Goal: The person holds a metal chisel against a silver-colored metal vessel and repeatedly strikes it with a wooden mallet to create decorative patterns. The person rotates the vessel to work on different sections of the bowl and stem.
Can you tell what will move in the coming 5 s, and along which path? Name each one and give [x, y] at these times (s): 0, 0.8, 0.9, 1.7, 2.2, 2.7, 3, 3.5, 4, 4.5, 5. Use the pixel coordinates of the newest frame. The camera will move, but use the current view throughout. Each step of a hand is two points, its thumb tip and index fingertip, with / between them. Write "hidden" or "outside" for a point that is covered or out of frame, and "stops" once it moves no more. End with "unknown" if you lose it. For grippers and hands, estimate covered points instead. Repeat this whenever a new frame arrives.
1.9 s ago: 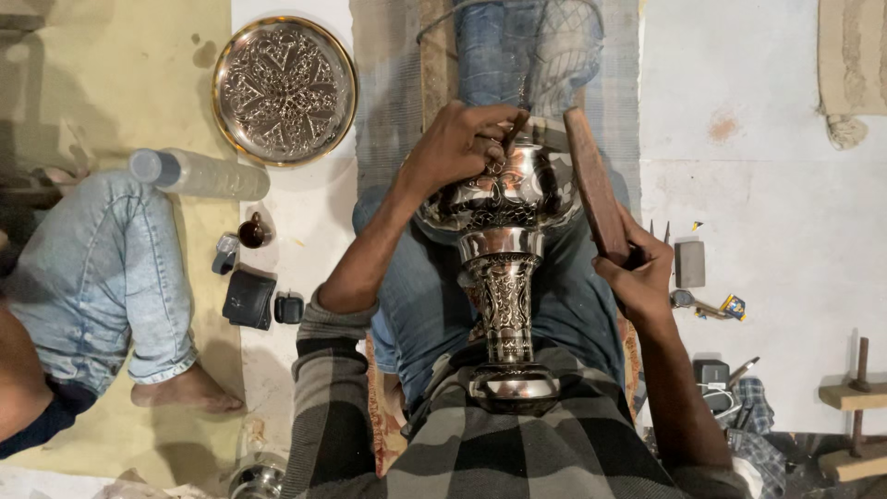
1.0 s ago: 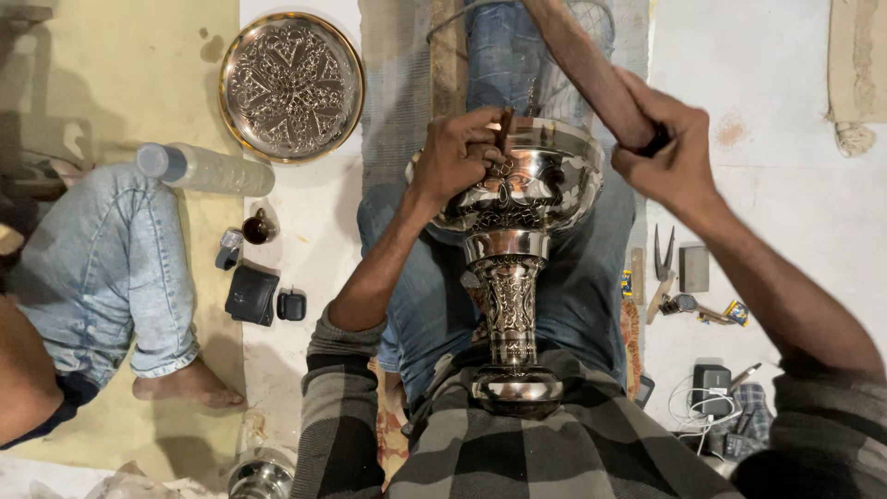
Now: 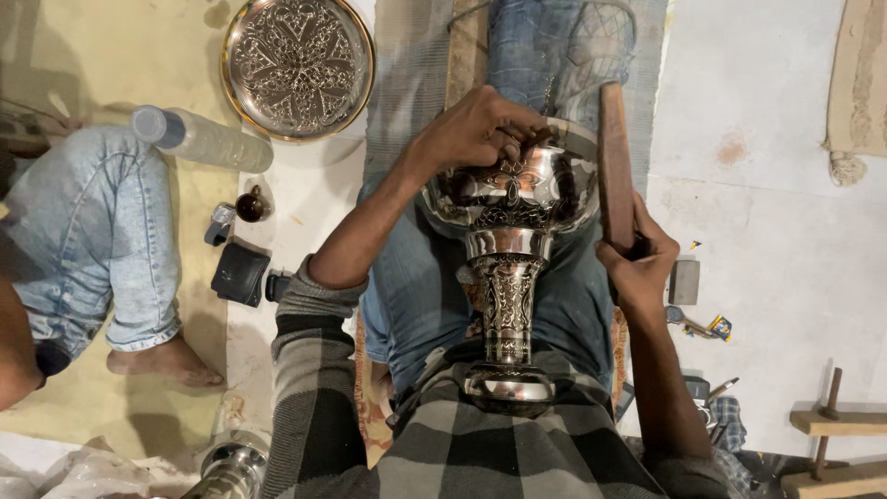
flat wooden mallet stick: [615, 173] [599, 180] [625, 168] [603, 169] [592, 183] [608, 183] [587, 149] [616, 91] [611, 187] [635, 172] [614, 94]
small metal chisel: [534, 141] [530, 144] [531, 143] [523, 147] [518, 159] [487, 116] [511, 133] [525, 137] [534, 145] [531, 147] [516, 132]
left hand: [499, 139]/[548, 129] [495, 147]/[547, 135] [498, 151]/[542, 139] [485, 158]/[531, 135] [485, 155]/[522, 150] [495, 138]/[493, 100] [499, 146]/[514, 111] [496, 144]/[533, 118] [510, 145]/[547, 134] [514, 150]/[547, 142] [493, 145]/[523, 119]
right hand: [600, 245]/[626, 187] [622, 241]/[636, 186] [618, 245]/[624, 188] [621, 237]/[632, 171] [627, 245]/[629, 183] [597, 246]/[620, 186] [596, 220]/[612, 163] [646, 180]/[628, 119] [612, 255]/[626, 199] [627, 241]/[635, 183] [642, 181]/[629, 116]

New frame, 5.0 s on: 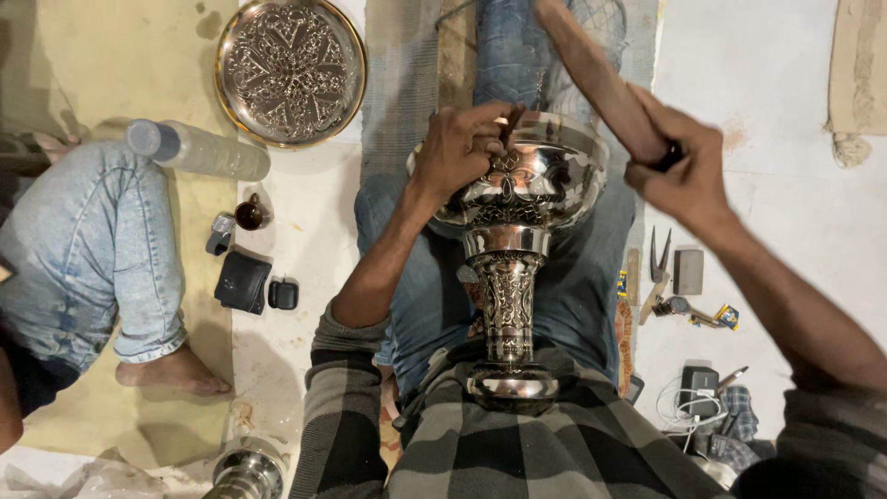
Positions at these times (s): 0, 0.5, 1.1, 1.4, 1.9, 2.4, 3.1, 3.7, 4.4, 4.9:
flat wooden mallet stick: [607, 86] [535, 71] [518, 68] [577, 77] [608, 129] [573, 59] [497, 49] [556, 96] [556, 122] [501, 59]
small metal chisel: [510, 129] [472, 122] [474, 124] [509, 125] [515, 131] [503, 129] [463, 136] [500, 131] [503, 148] [462, 140]
left hand: [488, 142]/[516, 116] [477, 149]/[475, 113] [470, 147]/[472, 111] [493, 141]/[511, 110] [482, 144]/[526, 119] [480, 148]/[511, 108] [472, 155]/[461, 124] [484, 138]/[510, 112] [484, 153]/[507, 136] [468, 155]/[459, 125]
right hand: [639, 172]/[624, 107] [597, 95]/[539, 30] [578, 80]/[514, 32] [642, 160]/[606, 94] [642, 192]/[638, 125] [634, 142]/[604, 92] [563, 90]/[498, 32] [627, 153]/[598, 96] [629, 169]/[597, 97] [576, 91]/[516, 41]

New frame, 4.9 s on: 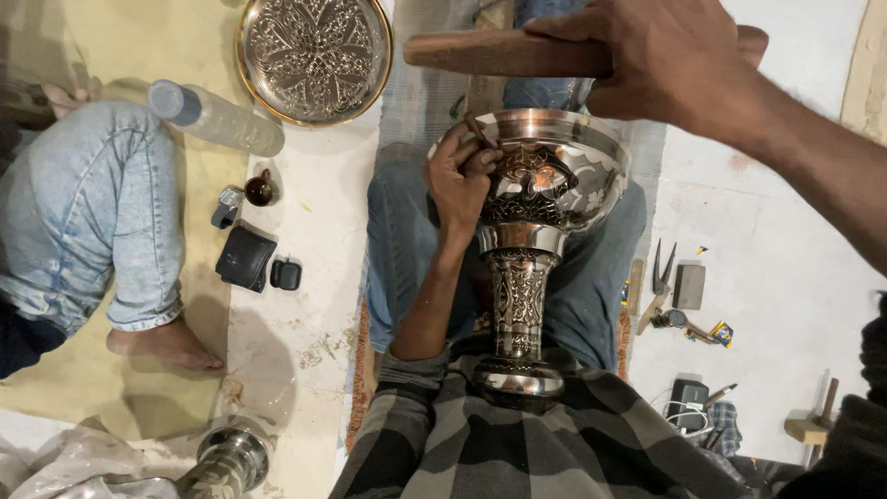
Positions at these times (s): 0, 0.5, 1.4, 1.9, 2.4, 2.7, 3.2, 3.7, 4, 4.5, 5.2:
flat wooden mallet stick: [534, 55] [567, 123] [659, 128] [626, 222] [614, 181] [657, 235] [617, 241] [650, 249] [627, 173] [590, 84] [659, 127]
small metal chisel: [481, 134] [518, 145] [492, 102] [541, 130] [550, 147] [556, 164] [557, 178] [546, 166] [537, 152] [510, 128] [544, 147]
left hand: [485, 150]/[479, 120] [507, 147]/[527, 134] [499, 120]/[499, 86] [510, 133]/[556, 111] [529, 142]/[569, 144] [533, 162]/[568, 166] [536, 168]/[561, 179] [525, 166]/[559, 164] [513, 155]/[548, 140] [494, 149]/[512, 116] [518, 153]/[563, 124]
right hand: [605, 95]/[551, 39] [631, 184]/[612, 130] [623, 199]/[644, 151] [602, 272]/[620, 238] [627, 247]/[654, 190] [610, 273]/[637, 235] [609, 284]/[642, 252] [615, 274]/[645, 236] [635, 239]/[661, 173] [644, 141]/[617, 85] [639, 222]/[654, 154]

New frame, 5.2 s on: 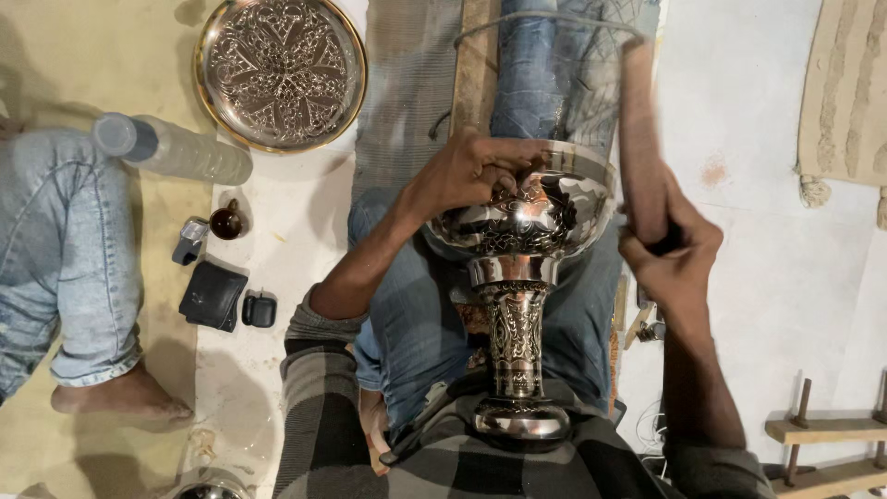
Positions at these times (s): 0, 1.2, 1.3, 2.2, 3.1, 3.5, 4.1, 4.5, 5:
flat wooden mallet stick: [642, 150] [579, 270] [608, 282] [576, 91] [500, 113] [483, 93] [557, 124] [519, 88] [669, 110]
small metal chisel: [527, 169] [532, 215] [531, 210] [483, 160] [445, 154] [455, 152] [492, 161] [475, 156] [422, 152]
left hand: [501, 175]/[546, 146] [514, 203]/[535, 217] [519, 206]/[536, 217] [470, 170]/[490, 149] [461, 169]/[453, 146] [461, 173]/[457, 140] [464, 168]/[500, 155] [465, 176]/[487, 152] [441, 167]/[430, 143]
right hand: [626, 243]/[638, 175] [597, 305]/[623, 279] [594, 302]/[615, 272] [627, 179]/[603, 93] [555, 160]/[533, 97] [545, 121]/[500, 68] [609, 185]/[584, 110] [589, 144]/[549, 72] [638, 149]/[654, 101]

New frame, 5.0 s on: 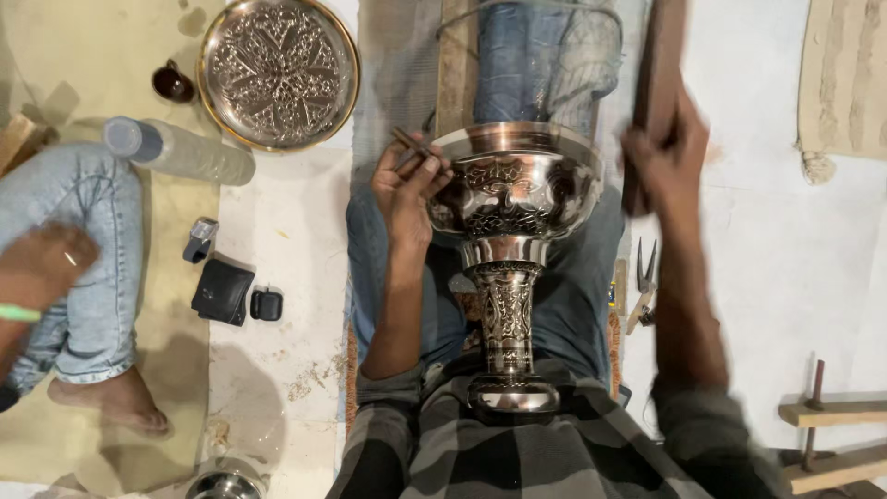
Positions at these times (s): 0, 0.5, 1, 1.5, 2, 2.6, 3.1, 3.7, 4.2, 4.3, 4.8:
engraved silver metal vessel: [507, 243] [502, 243] [499, 242] [499, 242] [499, 242] [499, 242] [499, 242] [499, 242] [489, 238] [491, 240] [497, 241]
flat wooden mallet stick: [657, 90] [586, 273] [511, 105] [480, 107] [482, 108] [500, 102] [502, 79] [540, 80] [543, 94] [545, 103] [538, 52]
small metal chisel: [416, 146] [460, 124] [454, 147] [462, 142] [468, 139] [482, 138] [483, 136] [497, 136] [454, 118] [463, 121] [484, 125]
left hand: [435, 159]/[423, 136] [482, 142]/[463, 108] [466, 144]/[457, 120] [479, 139]/[468, 134] [476, 141]/[472, 130] [491, 152]/[490, 137] [491, 146]/[493, 136] [494, 152]/[504, 140] [463, 136]/[463, 97] [468, 143]/[473, 101] [466, 142]/[492, 106]
right hand: [628, 131]/[642, 83] [562, 305]/[573, 280] [574, 167]/[552, 90] [524, 122]/[483, 84] [527, 112]/[482, 82] [549, 129]/[495, 73] [558, 129]/[514, 52] [584, 131]/[537, 50] [579, 167]/[573, 90] [576, 175]/[572, 102] [602, 137]/[572, 51]

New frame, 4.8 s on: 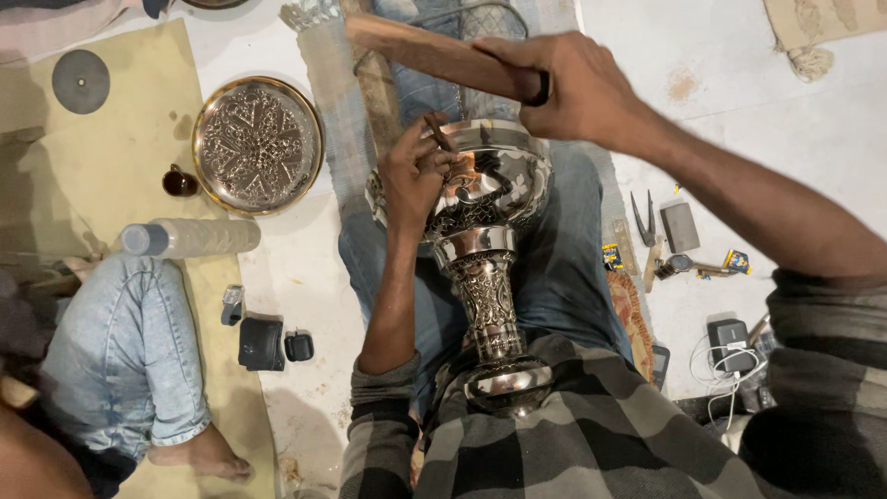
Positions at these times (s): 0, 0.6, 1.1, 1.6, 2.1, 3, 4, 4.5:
flat wooden mallet stick: [450, 60] [429, 86] [431, 117] [436, 57] [534, 101] [563, 158] [439, 83] [437, 96]
small metal chisel: [439, 136] [420, 148] [427, 155] [445, 141] [465, 129] [456, 134] [434, 150] [430, 147]
left hand: [429, 156]/[441, 117] [440, 156]/[422, 138] [441, 159]/[428, 145] [445, 165]/[451, 139] [455, 147]/[464, 128] [447, 155]/[464, 120] [446, 156]/[438, 148] [446, 157]/[440, 148]
right hand: [539, 114]/[480, 48] [470, 120]/[414, 59] [468, 120]/[394, 90] [517, 95]/[445, 30] [607, 135]/[559, 80] [580, 226]/[582, 164] [508, 99]/[439, 47] [486, 107]/[411, 77]

